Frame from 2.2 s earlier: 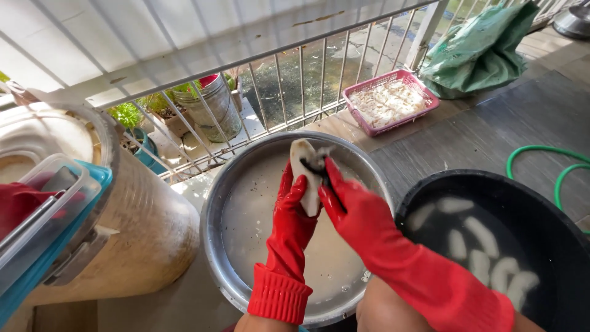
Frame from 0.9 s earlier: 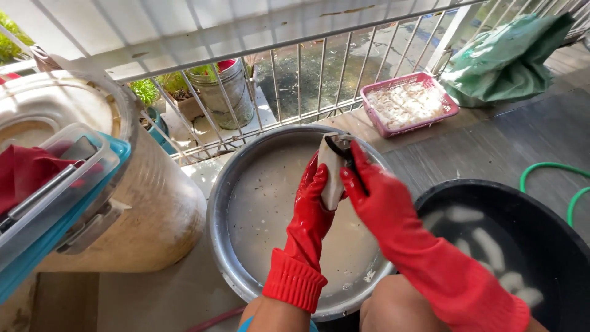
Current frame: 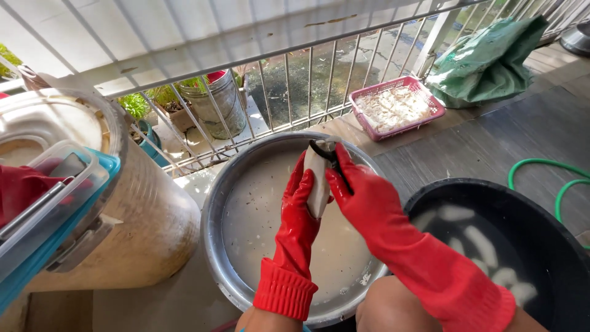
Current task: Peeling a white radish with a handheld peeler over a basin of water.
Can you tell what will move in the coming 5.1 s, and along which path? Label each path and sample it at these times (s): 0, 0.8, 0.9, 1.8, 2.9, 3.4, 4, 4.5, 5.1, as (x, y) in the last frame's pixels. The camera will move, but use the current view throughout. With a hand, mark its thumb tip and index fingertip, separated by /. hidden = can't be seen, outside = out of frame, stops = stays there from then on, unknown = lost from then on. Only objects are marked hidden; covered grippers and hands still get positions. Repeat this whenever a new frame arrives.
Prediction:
white radish: (316, 181) (315, 181) (323, 182) (307, 179) (311, 191) (326, 195) (315, 190) (311, 187) (317, 189)
black handheld peeler: (330, 159) (332, 188) (349, 175) (327, 192) (323, 179) (334, 169) (329, 171) (327, 207) (335, 172)
left hand: (308, 169)/(302, 156) (311, 176)/(307, 163) (314, 176)/(310, 162) (291, 169)/(291, 155) (294, 170)/(314, 168) (311, 186)/(331, 185) (275, 192)/(274, 199) (302, 171)/(300, 165) (297, 170)/(310, 163)
right hand: (331, 178)/(338, 149) (340, 204)/(345, 170) (348, 195)/(355, 163) (328, 212)/(333, 184) (323, 195)/(329, 169) (330, 186)/(341, 161) (337, 198)/(343, 172) (330, 222)/(335, 198) (331, 194)/(338, 169)

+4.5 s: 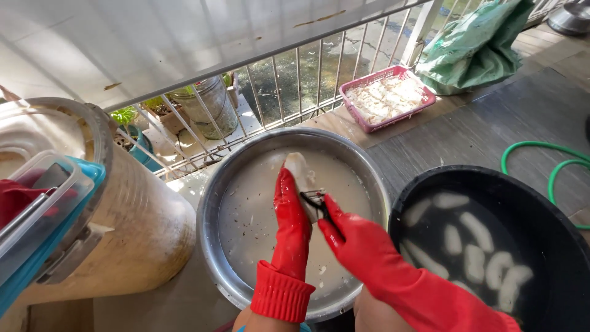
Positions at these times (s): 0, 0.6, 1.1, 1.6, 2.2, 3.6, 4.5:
black handheld peeler: (320, 206) (326, 170) (328, 176) (331, 174) (318, 195) (329, 188) (331, 182)
left hand: (293, 170)/(292, 164) (287, 169)/(302, 161) (288, 165)/(308, 170) (287, 166)/(308, 165) (295, 169)/(307, 178) (312, 172)/(305, 166) (332, 205)/(307, 160)
right hand: (323, 220)/(327, 195) (323, 192)/(330, 166) (326, 193)/(329, 168) (329, 194)/(332, 170) (320, 217)/(322, 181) (333, 197)/(334, 181) (333, 201)/(336, 172)

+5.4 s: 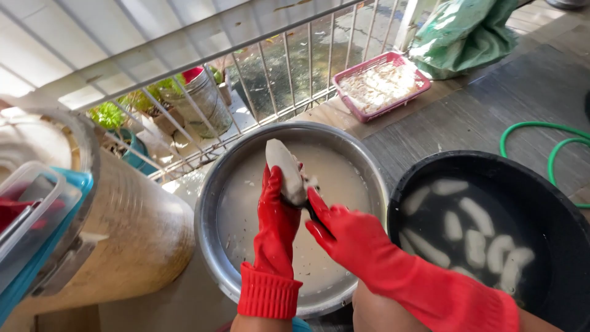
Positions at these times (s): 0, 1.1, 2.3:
white radish: (287, 172) (276, 178) (279, 181)
black handheld peeler: (310, 207) (296, 194) (317, 195)
left hand: (277, 164)/(275, 157) (268, 165)/(279, 161) (265, 168)/(278, 164)
right hand: (310, 220)/(312, 192) (302, 213)/(309, 203) (327, 216)/(319, 183)

